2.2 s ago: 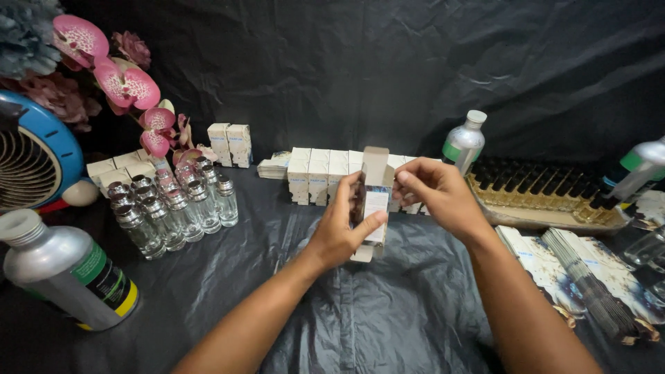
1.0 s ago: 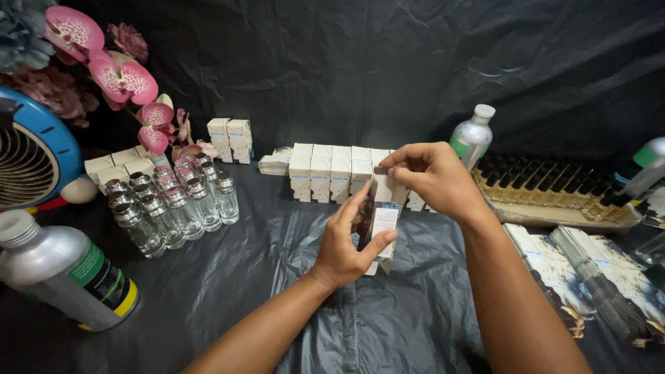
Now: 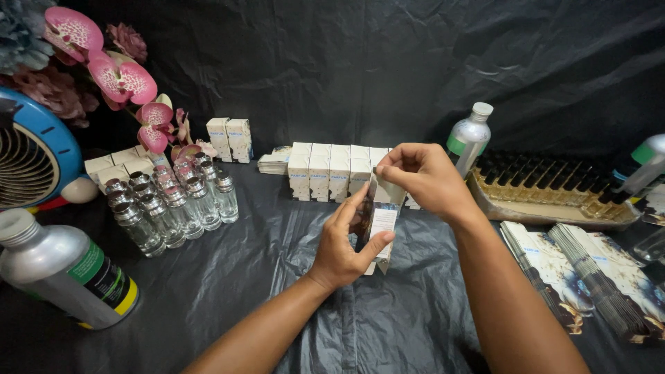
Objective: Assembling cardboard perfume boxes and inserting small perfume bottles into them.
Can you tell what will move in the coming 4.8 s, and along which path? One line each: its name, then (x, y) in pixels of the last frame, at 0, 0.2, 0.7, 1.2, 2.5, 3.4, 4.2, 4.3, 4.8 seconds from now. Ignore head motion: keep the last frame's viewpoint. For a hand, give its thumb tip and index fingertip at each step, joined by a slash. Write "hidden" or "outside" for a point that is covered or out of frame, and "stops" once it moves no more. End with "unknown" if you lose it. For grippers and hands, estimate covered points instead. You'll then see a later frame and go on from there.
left hand: (391, 232)/(367, 182) (390, 231)/(366, 181) (390, 233)/(366, 183) (390, 233)/(366, 183) (390, 233)/(366, 183) (389, 234)/(363, 181) (387, 230)/(375, 189) (386, 230)/(375, 193) (382, 226)/(359, 188)
right hand: (379, 171)/(378, 171) (385, 171)/(378, 169) (387, 170)/(377, 168) (380, 172)/(377, 172) (385, 171)/(379, 170) (386, 166)/(382, 166) (382, 191)/(376, 174) (387, 179)/(378, 167) (376, 191)/(376, 185)

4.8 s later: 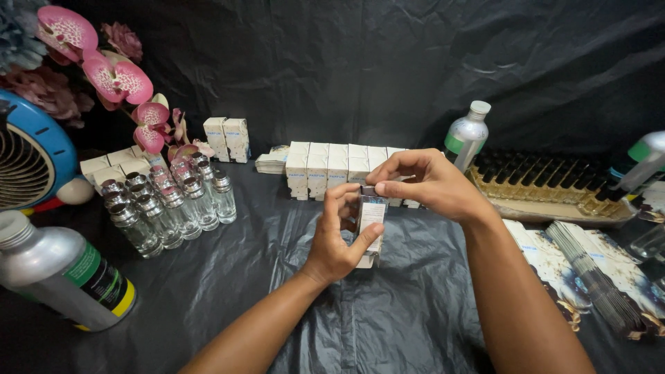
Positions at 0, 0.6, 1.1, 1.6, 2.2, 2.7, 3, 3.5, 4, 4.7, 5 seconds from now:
printed cardboard perfume box: (371, 221) (367, 218) (373, 203) (396, 215) (495, 219) (518, 224) (518, 225) (489, 219) (396, 217) (365, 228) (366, 227)
small black-capped perfume bottle: hidden hidden hidden hidden hidden hidden (596, 202) (573, 144) (413, 178) hidden hidden
left hand: (380, 225)/(356, 187) (373, 212)/(349, 184) (366, 218)/(354, 185) (402, 233)/(391, 207) (497, 238)/(481, 212) (521, 243)/(511, 218) (521, 241)/(511, 219) (493, 233)/(483, 212) (401, 231)/(388, 212) (371, 233)/(361, 211) (370, 235)/(362, 209)
right hand: (373, 189)/(373, 184) (373, 215)/(366, 178) (384, 203)/(389, 138) (401, 219)/(397, 157) (575, 171)/(580, 171) (609, 196)/(605, 183) (606, 199)/(600, 191) (596, 135)/(595, 124) (430, 160)/(424, 151) (369, 210)/(368, 205) (365, 196)/(362, 200)

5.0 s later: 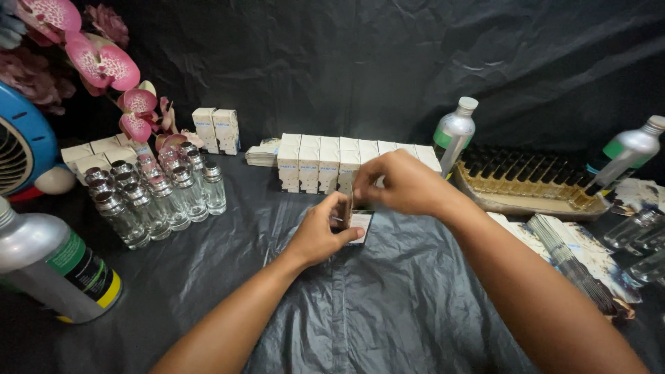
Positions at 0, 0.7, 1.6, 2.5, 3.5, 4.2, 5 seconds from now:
left hand: (362, 231)/(354, 205) (365, 232)/(364, 195) (365, 233)/(372, 205) stops
right hand: (359, 192)/(355, 196) (367, 204)/(373, 177) (355, 180)/(354, 179) (357, 180)/(355, 177) (362, 177)/(358, 176) (358, 180)/(358, 177) (367, 180)/(358, 175)

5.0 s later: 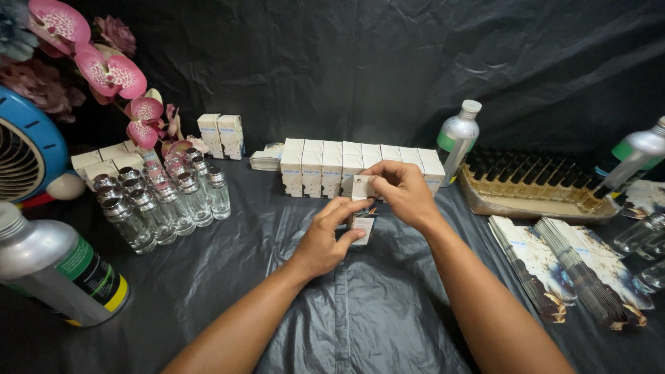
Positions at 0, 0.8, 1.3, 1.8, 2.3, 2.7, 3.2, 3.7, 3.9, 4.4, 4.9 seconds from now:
printed cardboard perfume box: (361, 224) (362, 224) (361, 222) (360, 223) (360, 222) (361, 217) (357, 222) (324, 194) (303, 190) (289, 186) (288, 186)
left hand: (366, 231)/(372, 203) (364, 231)/(365, 203) (365, 232)/(347, 204) (365, 232)/(349, 202) (364, 232)/(350, 202) (362, 231)/(346, 201) (363, 231)/(348, 196) (338, 212)/(312, 180) (315, 205)/(294, 178) (300, 203)/(280, 180) (300, 202)/(282, 181)
right hand: (368, 180)/(359, 175) (362, 199)/(358, 187) (363, 213)/(365, 203) (361, 213)/(365, 206) (357, 220)/(358, 209) (368, 224)/(358, 199) (363, 226)/(367, 203) (329, 193)/(330, 177) (306, 192)/(306, 175) (305, 186)/(291, 177) (303, 187)/(289, 166)

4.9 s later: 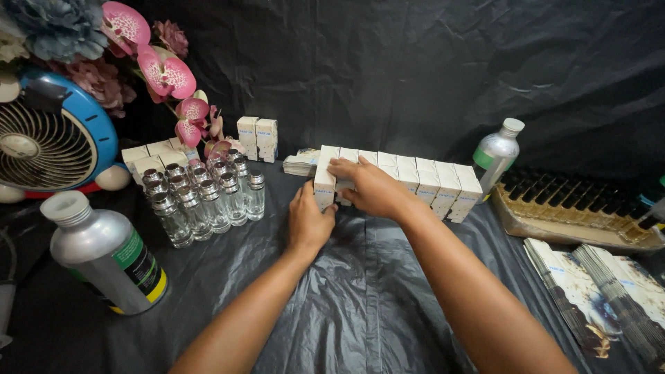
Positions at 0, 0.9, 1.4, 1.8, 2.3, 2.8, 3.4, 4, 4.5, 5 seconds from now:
printed cardboard perfume box: (574, 289) (574, 289) (574, 289) (583, 288) (577, 287) (612, 259) (554, 225) (471, 206) (442, 190) (432, 187)
left hand: (334, 207)/(317, 184) (344, 194)/(331, 173) (495, 235)/(488, 231) (563, 281)/(559, 281) (560, 284)/(559, 285) (636, 269)/(585, 239) (589, 251)/(544, 188) (490, 199)/(479, 192) (452, 174)/(453, 170) (446, 171)/(446, 164)
right hand: (341, 193)/(328, 170) (373, 185)/(375, 180) (527, 223)/(519, 214) (573, 277)/(594, 272) (570, 289)/(597, 277) (625, 247)/(630, 243) (558, 226)/(564, 193) (483, 182)/(500, 145) (452, 215)/(458, 180) (441, 221)/(448, 184)

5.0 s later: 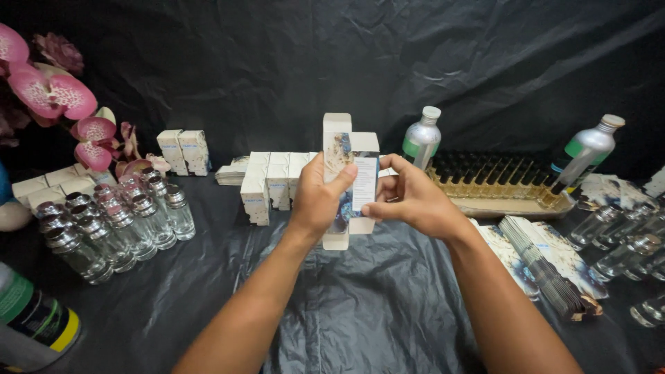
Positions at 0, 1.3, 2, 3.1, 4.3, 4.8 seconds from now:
printed cardboard perfume box: (349, 182) (349, 183) (357, 189) (347, 196) (349, 201) (338, 192)
left hand: (357, 165)/(359, 157) (353, 170)/(340, 154) (360, 190)/(349, 177) (355, 173)/(346, 184) (357, 179)/(351, 188) (348, 171)/(341, 178)
right hand: (364, 213)/(368, 176) (364, 200)/(372, 161) (375, 176)/(388, 156) (362, 193)/(367, 191) (368, 179)/(370, 184) (355, 212)/(357, 202)

